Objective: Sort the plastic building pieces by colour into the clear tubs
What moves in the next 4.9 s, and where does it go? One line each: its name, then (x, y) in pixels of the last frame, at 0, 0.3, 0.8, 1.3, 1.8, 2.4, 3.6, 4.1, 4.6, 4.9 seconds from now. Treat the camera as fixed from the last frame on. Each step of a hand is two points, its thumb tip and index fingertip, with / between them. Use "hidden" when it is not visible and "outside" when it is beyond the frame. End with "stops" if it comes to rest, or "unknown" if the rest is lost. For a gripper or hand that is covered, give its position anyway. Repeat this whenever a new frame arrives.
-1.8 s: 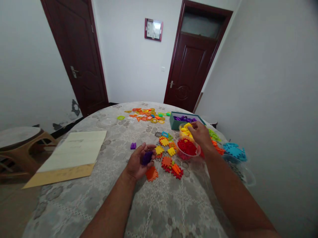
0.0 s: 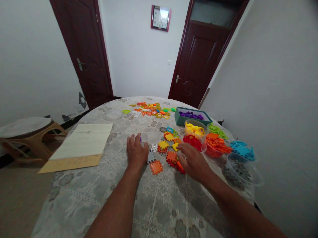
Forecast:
small purple connector: (141, 139) (144, 139) (145, 143) (145, 147) hidden hidden hidden hidden hidden hidden
small orange connector: (179, 165) (179, 164) (167, 155) (169, 155) (169, 156) (168, 155) stops
red square frame piece: (181, 169) (179, 168) (173, 163) (166, 159) (166, 161) (166, 161) (166, 158) (166, 158) (164, 156) (163, 158)
red square gear tile: (171, 158) (171, 158) (163, 148) (164, 149) (165, 149) (164, 148) hidden hidden (160, 155) (160, 154)
grey square gear tile: (151, 157) (151, 157) (154, 152) (154, 156) (155, 156) (157, 158) hidden hidden hidden hidden
left hand: (145, 143)/(140, 134) (150, 146)/(148, 140) (157, 156)/(153, 145) (154, 159)/(153, 147) (154, 157)/(153, 147) (161, 170)/(156, 149) (166, 165)/(163, 153) (163, 162)/(165, 150) (154, 161)/(162, 149) (154, 159)/(161, 151)
right hand: (180, 153)/(176, 148) (178, 170)/(176, 160) (165, 158)/(165, 149) (167, 158)/(165, 151) (167, 161)/(164, 154) (167, 160)/(164, 154) (168, 155)/(167, 155) (167, 156)/(166, 156) stops

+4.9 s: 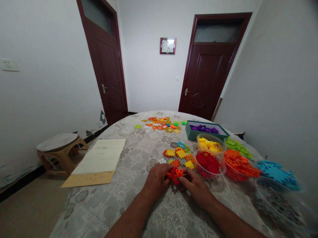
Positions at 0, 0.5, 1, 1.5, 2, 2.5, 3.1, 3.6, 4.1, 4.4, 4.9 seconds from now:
small orange connector: (179, 173) (181, 173) (182, 170) (182, 170) (201, 159) (219, 150) (210, 151) (256, 152) (244, 159) hidden hidden
red square frame piece: (175, 178) (174, 173) (175, 170) (176, 169) (194, 156) (209, 155) hidden hidden hidden hidden hidden
red square gear tile: (171, 174) (168, 167) (165, 157) (162, 157) (162, 156) (163, 157) (162, 156) (162, 156) (163, 158) (167, 160) (169, 162)
lime green gear tile: hidden hidden (171, 163) (169, 165) (169, 165) (170, 166) (170, 167) (169, 167) (170, 171) (174, 174) (173, 181)
grey square gear tile: hidden hidden hidden (158, 175) (158, 176) (159, 176) (158, 176) (157, 176) (158, 178) (162, 179) (162, 181)
left hand: (166, 179)/(173, 169) (167, 173)/(171, 165) (165, 162)/(164, 158) (163, 162)/(160, 159) (161, 162)/(158, 160) (163, 163)/(160, 160) (161, 163)/(159, 160) (161, 163)/(159, 159) (163, 163)/(161, 161) (166, 165)/(164, 161) (169, 167)/(167, 163)
right hand: (178, 177)/(177, 176) (178, 176)/(177, 175) (179, 173)/(181, 173) (180, 173)/(181, 175) (199, 163)/(199, 160) (216, 154)/(216, 151) (210, 155)/(210, 146) (258, 156)/(256, 150) (239, 156)/(237, 152) (187, 178)/(183, 168) (180, 187)/(174, 176)

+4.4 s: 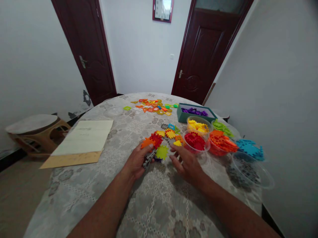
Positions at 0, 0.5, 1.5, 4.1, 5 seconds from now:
orange square gear tile: (147, 143) (148, 145) (146, 143) (157, 153) (157, 151)
red square gear tile: (156, 140) (157, 142) (155, 141) (165, 154) (166, 154)
grey square gear tile: (150, 157) (150, 159) (148, 158) (155, 166) (154, 166)
left hand: (154, 145)/(153, 141) (157, 146)/(155, 143) (154, 145)/(152, 141) (164, 152)/(161, 153) (164, 154)/(165, 151)
right hand: (174, 156)/(171, 147) (167, 164)/(162, 154) unknown

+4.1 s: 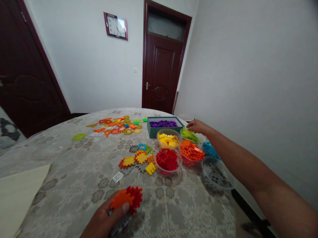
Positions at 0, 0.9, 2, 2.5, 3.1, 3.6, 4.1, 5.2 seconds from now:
orange square gear tile: (122, 200) (121, 201) (121, 198) (120, 198) (122, 196) (126, 205) (150, 174) hidden
red square gear tile: (134, 197) (133, 199) (146, 186) (177, 153) hidden hidden hidden hidden
grey square gear tile: (121, 225) (118, 229) (119, 226) (120, 224) (121, 222) (124, 234) (124, 227) (120, 211)
left hand: (130, 198)/(131, 194) (130, 204)/(133, 193) (131, 202)/(132, 199) (129, 201)/(131, 197) (130, 201)/(131, 197) (135, 215)/(138, 204) (134, 208)/(137, 201) (115, 191)/(127, 192)
right hand: (187, 130)/(186, 129) (145, 193)/(142, 180) (150, 182)/(153, 180) (181, 154)/(182, 150) (181, 158)/(178, 155) (143, 201)/(138, 187) (157, 180)/(159, 176) (202, 151)/(201, 146)

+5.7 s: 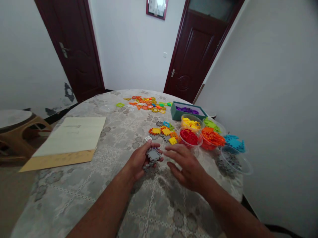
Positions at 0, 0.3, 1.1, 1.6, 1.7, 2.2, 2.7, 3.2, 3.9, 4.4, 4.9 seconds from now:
small purple connector: hidden hidden (153, 153) (151, 154) (151, 155) (153, 153) (157, 150) (163, 152) (179, 145) hidden hidden
grey square gear tile: (154, 155) (151, 155) (239, 155) hidden hidden hidden hidden hidden hidden hidden hidden
bunch of yellow, red and grey gear tiles: (161, 132) (161, 132) (161, 132) (161, 132) (161, 132) (161, 132) (161, 132) (161, 132) (161, 132) (161, 132) (156, 135)
left hand: (153, 141)/(159, 146) (153, 142)/(161, 147) (154, 143)/(159, 147) (149, 140)/(157, 145) (149, 139)/(157, 145) (153, 146)/(157, 144) (158, 152)/(158, 141) (164, 151)/(164, 146) (160, 144)/(158, 149) (154, 153)/(151, 140) (152, 159)/(148, 141)
right hand: (171, 163)/(163, 154) (157, 163)/(152, 160) (239, 156)/(235, 152) (206, 162)/(201, 155) (183, 169)/(177, 160) (164, 167)/(158, 165) (237, 155)/(232, 152) (212, 161)/(206, 155) (182, 144)/(179, 144) (198, 104)/(198, 103) unknown

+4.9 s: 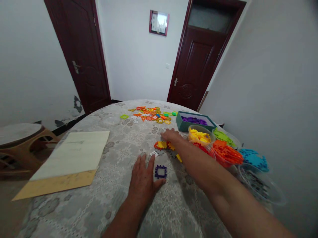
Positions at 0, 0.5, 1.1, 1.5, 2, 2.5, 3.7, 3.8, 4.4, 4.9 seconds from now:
dark purple square frame: (160, 172) (159, 173) (158, 176) (158, 178) hidden hidden hidden hidden hidden hidden
bunch of yellow, red and grey gear tiles: (162, 150) (155, 155) (155, 167) (159, 171) (165, 168) (168, 161) (160, 171) (157, 169) (156, 170) (153, 163)
blue square frame piece: hidden hidden (158, 168) (164, 167) (168, 160) (173, 157) (165, 163) (161, 161) (166, 151) (169, 145)
left hand: (159, 179)/(153, 157) (161, 178)/(151, 155) (152, 171)/(154, 153) (157, 176)/(160, 155) (161, 172)/(161, 151) (167, 167)/(159, 147) (159, 160)/(154, 154) (158, 160)/(153, 154) (159, 155)/(153, 152) (156, 160)/(148, 152)

